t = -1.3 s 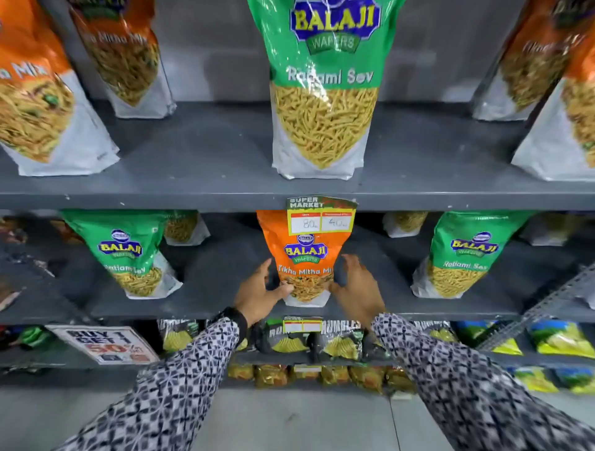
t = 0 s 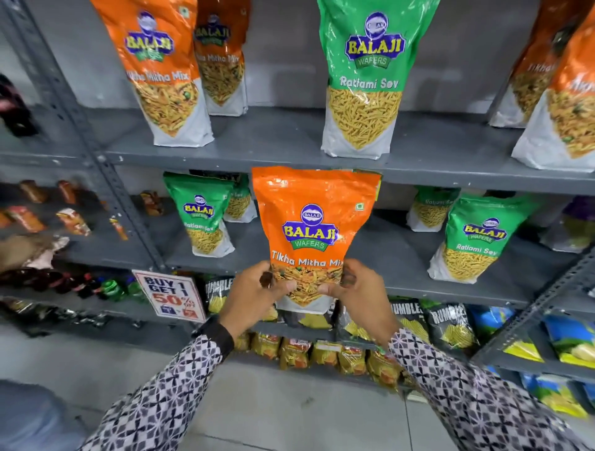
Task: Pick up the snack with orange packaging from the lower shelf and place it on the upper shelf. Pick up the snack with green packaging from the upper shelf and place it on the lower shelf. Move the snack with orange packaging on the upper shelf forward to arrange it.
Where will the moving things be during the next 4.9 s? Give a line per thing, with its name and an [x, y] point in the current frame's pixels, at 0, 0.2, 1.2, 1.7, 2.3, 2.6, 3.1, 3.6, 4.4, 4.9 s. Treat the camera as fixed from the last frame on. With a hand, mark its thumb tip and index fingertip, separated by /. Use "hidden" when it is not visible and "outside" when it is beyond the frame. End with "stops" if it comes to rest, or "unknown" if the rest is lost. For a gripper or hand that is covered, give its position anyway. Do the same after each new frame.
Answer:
orange Balaji Tikha Mitha Mix packet: [311, 236] [302, 173] [261, 71] stops
green Balaji Ratlami Sev packet: [369, 67] [369, 67] [369, 67] [369, 67] [377, 54] [363, 117] [332, 234] [335, 228] [333, 217] [333, 217]
left hand: [295, 281]/[289, 272] [285, 229]/[282, 217] [260, 102]/[251, 93] [335, 108]/[321, 83] [358, 118]/[334, 83] [339, 184]/[319, 144] [321, 270]/[307, 247] [326, 256]/[313, 234] [283, 181]/[281, 171] [262, 123]/[242, 102]
right hand: [318, 288]/[330, 267] [314, 239]/[326, 214] [283, 110]/[290, 93] [385, 93]/[401, 71] [384, 124]/[401, 96] [371, 187]/[393, 153] [339, 273]/[353, 254] [346, 254]/[357, 240] [334, 192]/[339, 182] [279, 136]/[296, 104]

